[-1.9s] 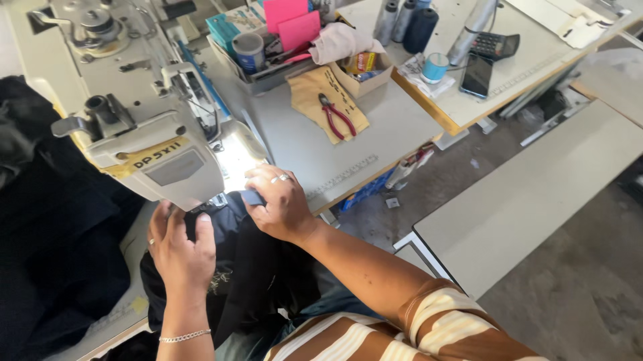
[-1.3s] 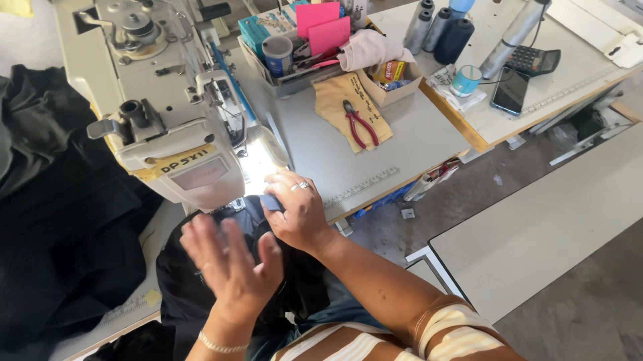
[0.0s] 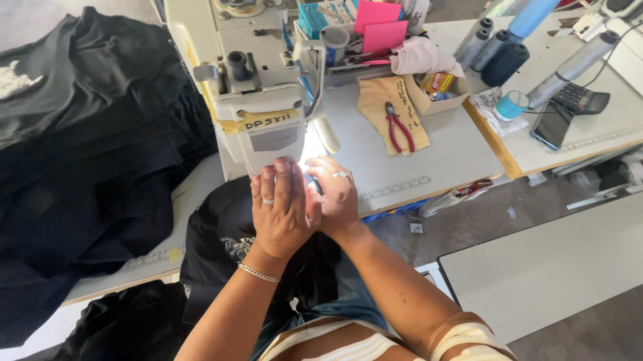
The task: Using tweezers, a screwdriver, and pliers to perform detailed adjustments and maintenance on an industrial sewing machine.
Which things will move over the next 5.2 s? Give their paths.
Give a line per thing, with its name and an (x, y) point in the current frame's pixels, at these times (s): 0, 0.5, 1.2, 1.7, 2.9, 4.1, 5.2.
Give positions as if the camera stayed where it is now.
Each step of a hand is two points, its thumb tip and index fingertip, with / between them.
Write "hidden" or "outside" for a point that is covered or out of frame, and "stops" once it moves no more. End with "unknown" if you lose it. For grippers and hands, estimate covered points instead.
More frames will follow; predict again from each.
black shirt with white print: (246, 251) (247, 251) (265, 246) (268, 243) (284, 287) (294, 265) (292, 264)
left hand: (312, 193)/(297, 170) (312, 196)/(300, 171) (249, 205)/(221, 182) (266, 204)/(250, 186) (307, 292)/(311, 288) (293, 235)/(296, 229) (303, 238)/(307, 234)
right hand: (309, 189)/(307, 180) (309, 188)/(308, 179) (304, 182)/(307, 180) (299, 189)/(312, 195) (324, 285)/(325, 263) (315, 234)/(310, 224) (315, 240)/(305, 230)

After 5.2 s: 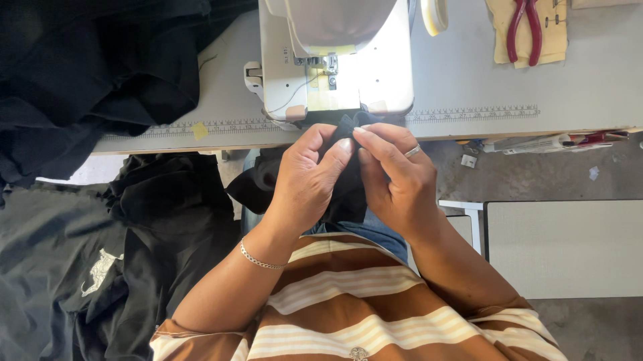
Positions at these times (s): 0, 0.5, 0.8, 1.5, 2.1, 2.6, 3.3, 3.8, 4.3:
black shirt with white print: (327, 175) (326, 182) (323, 185) (325, 186) (332, 174) (336, 171) (292, 175) (296, 184) (296, 184)
left hand: (347, 146)/(354, 142) (343, 172)/(351, 165) (338, 203)/(345, 193) (323, 190)/(316, 195) (329, 196)/(327, 199) (354, 192)/(366, 188) (334, 195)/(345, 185) (295, 199)/(290, 198) (313, 188)/(325, 177)
right hand: (363, 154)/(353, 137) (364, 170)/(374, 140) (356, 197)/(358, 184) (351, 209)/(345, 214) (356, 198)/(346, 185) (376, 192)/(372, 183) (351, 188)/(356, 188) (348, 180)/(354, 182) (327, 208)/(316, 204)

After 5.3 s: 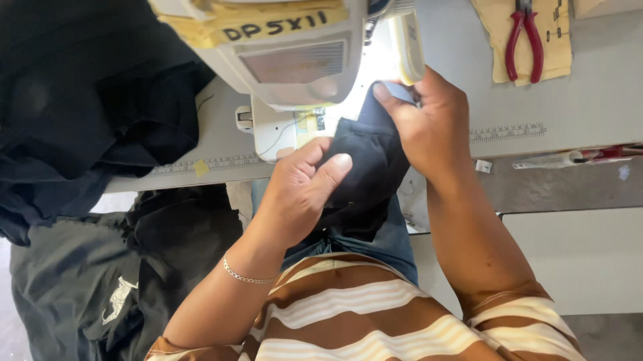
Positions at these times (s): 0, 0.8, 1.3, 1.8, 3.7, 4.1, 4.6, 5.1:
black shirt with white print: (360, 170) (354, 166) (330, 217) (281, 223) (339, 220) (333, 229) (232, 146) (120, 280)
left hand: (345, 164)/(358, 164) (340, 151)/(351, 132) (307, 256)/(319, 251) (298, 260)/(293, 235) (261, 268)/(238, 248) (217, 267)/(212, 263) outside outside
right hand: (381, 96)/(382, 89) (366, 92)/(361, 90) (367, 224)/(370, 211) (317, 266)/(307, 262) (428, 246)/(434, 241) (461, 233)/(458, 215) unknown

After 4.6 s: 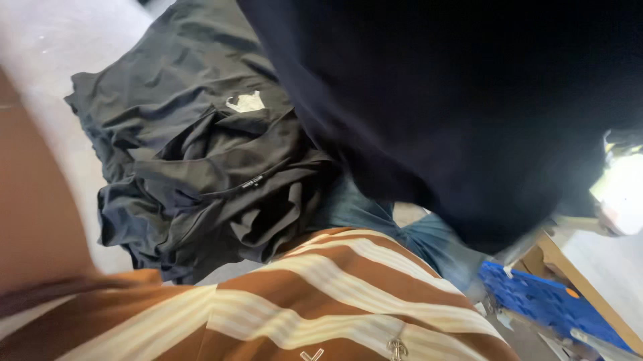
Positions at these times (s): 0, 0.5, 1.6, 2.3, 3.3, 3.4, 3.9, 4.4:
black shirt with white print: (442, 110) (344, 90) stops
metal tweezers: hidden hidden hidden outside outside outside outside (622, 196)
left hand: (163, 6)/(164, 6) outside/(20, 208) (580, 191)/(591, 167) (575, 165)/(580, 160) (571, 170)/(581, 158) (570, 169)/(581, 158) (570, 167)/(587, 154) (573, 168)/(591, 151)

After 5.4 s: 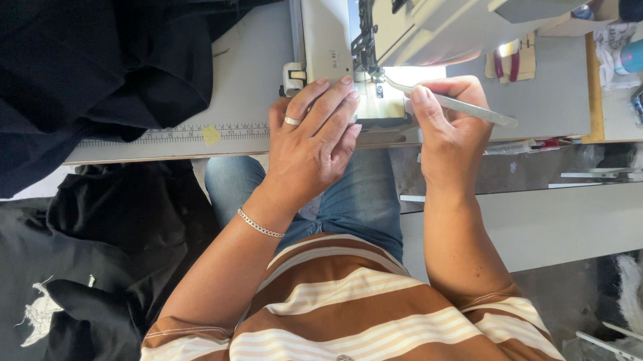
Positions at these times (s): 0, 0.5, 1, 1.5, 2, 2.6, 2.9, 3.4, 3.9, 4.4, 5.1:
metal tweezers: (450, 103) (455, 99) (475, 96) (487, 119) (484, 124) (488, 134) (541, 114) (538, 115) (465, 25) hidden hidden
left hand: (357, 129)/(359, 100) (358, 130)/(359, 101) (359, 134)/(359, 106) (396, 128)/(400, 105) (415, 135)/(399, 129) (393, 125)/(390, 132) (384, 132)/(379, 156) (368, 185)/(356, 204) (331, 215)/(325, 226) (348, 213)/(342, 224) (350, 210)/(344, 215)
right hand: (418, 93)/(426, 97) (420, 90)/(426, 93) (441, 90)/(448, 95) (455, 118)/(462, 119) (448, 127)/(452, 128) (457, 133)/(462, 127) (521, 104)/(521, 105) (520, 104)/(521, 101) (458, 47)/(458, 38) (393, 177)/(375, 167) (387, 152)/(377, 163)

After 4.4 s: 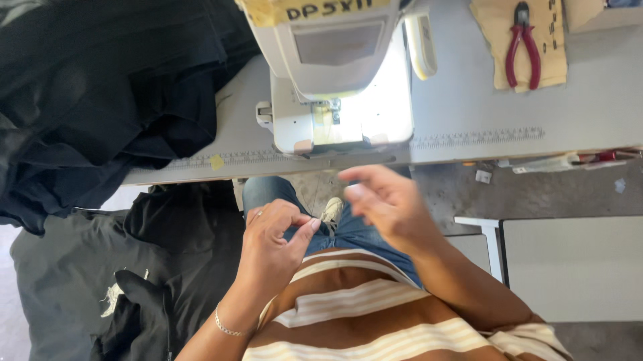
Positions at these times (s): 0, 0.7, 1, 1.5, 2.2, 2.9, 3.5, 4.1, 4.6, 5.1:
left hand: (316, 229)/(308, 238) (324, 226)/(316, 231) (317, 230)/(308, 237) (327, 234)/(324, 238) (624, 162)/(619, 159) (600, 150)/(595, 155) (529, 190)/(529, 184) (404, 228)/(410, 211) stops
right hand: (351, 195)/(341, 186) (340, 172)/(334, 182) (359, 157)/(348, 162) (404, 211)/(410, 201) (477, 237)/(496, 240) (478, 237)/(498, 239) (484, 236)/(501, 238) (601, 195)/(593, 189) (599, 177)/(589, 169) (598, 176)/(583, 169)

